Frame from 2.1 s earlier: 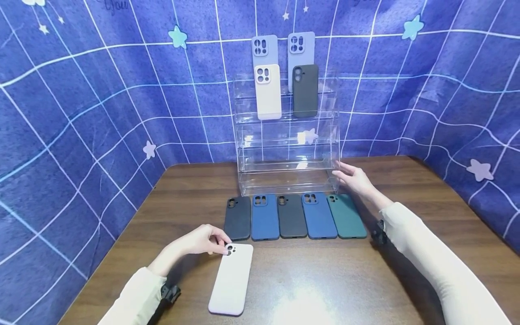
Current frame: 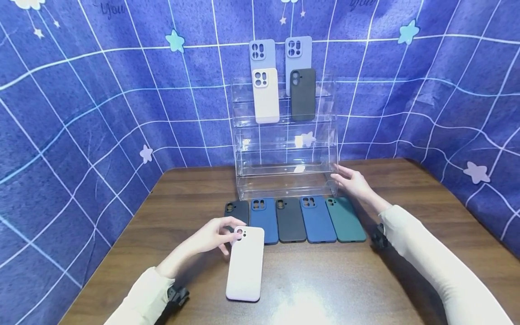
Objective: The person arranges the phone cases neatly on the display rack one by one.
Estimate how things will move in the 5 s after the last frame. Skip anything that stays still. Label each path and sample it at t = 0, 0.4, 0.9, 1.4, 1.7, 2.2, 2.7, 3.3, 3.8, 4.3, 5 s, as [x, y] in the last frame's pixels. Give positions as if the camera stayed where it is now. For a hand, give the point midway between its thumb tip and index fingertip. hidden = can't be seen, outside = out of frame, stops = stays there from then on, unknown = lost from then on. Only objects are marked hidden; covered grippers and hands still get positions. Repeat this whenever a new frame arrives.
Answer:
pale lilac phone case: [245, 264] [250, 250] [254, 250] [261, 236] [267, 221] [275, 200] [280, 184] [283, 170] [284, 159] [284, 143] [290, 120]
left hand: [239, 231] [240, 220] [245, 220] [250, 207] [253, 196] [260, 176] [265, 161] [268, 147] [268, 135] [272, 120] [273, 99]

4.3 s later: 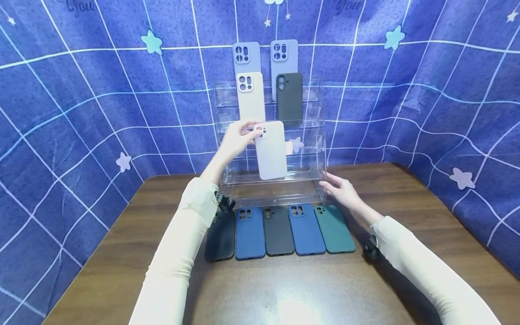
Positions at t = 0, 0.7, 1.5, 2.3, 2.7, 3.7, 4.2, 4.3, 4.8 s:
pale lilac phone case: [271, 150] [276, 126] [284, 128] [290, 128] stops
left hand: [257, 126] [258, 104] [267, 107] [271, 119] [267, 123] [235, 143] [220, 154] [215, 162] [208, 182]

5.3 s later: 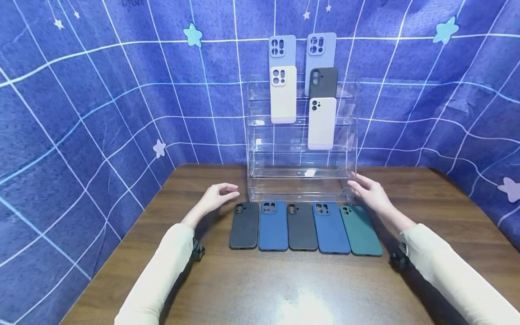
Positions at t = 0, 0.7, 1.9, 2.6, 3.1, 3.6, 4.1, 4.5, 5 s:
black phone case: [245, 225] [245, 225] [242, 227] [244, 226] [244, 222] [243, 217] [242, 216] [243, 206] [251, 191]
left hand: [232, 191] [234, 208] [234, 210] [233, 206] [234, 198] [231, 193] [231, 189] [231, 180] [238, 166]

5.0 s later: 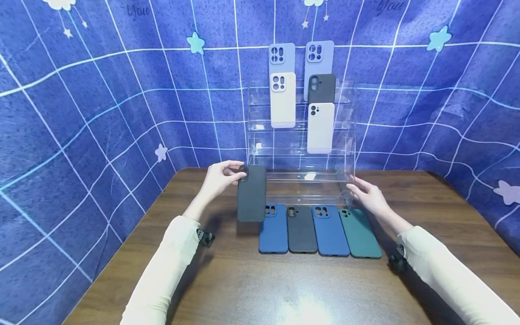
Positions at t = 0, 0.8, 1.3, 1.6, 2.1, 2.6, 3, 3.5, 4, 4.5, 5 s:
black phone case: [252, 193] [263, 163] [268, 145] [273, 136] [278, 123] [277, 123] [280, 130] stops
left hand: [239, 169] [247, 139] [252, 122] [257, 113] [259, 103] [260, 105] [265, 111] [262, 119] [255, 137] [255, 159] [255, 180]

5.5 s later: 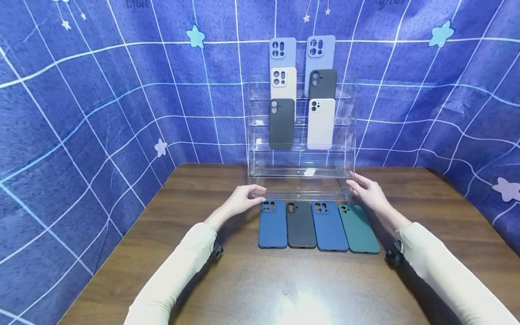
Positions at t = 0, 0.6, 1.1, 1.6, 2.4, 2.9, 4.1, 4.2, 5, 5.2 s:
dark blue phone case: [273, 224] [273, 224] [269, 230] [271, 234] [270, 231] [268, 221] [271, 204] [271, 203] [281, 180] [285, 172]
left hand: [259, 194] [261, 206] [260, 207] [260, 210] [259, 208] [261, 192] [260, 179] [260, 178] [268, 156] [270, 148]

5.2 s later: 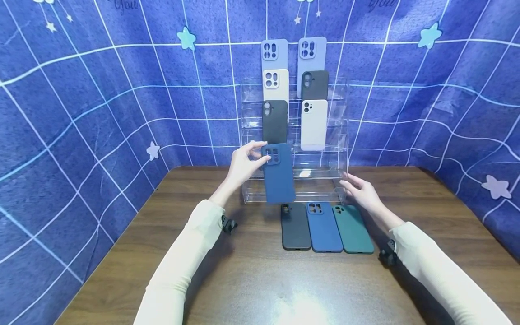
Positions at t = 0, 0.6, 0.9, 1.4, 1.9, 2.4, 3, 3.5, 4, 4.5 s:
dark blue phone case: [279, 173] [284, 155] [291, 151] [302, 143] [309, 146] stops
left hand: [263, 150] [268, 132] [277, 127] [285, 122] [296, 128] [299, 131] [286, 142] [283, 166] [281, 186] [282, 199]

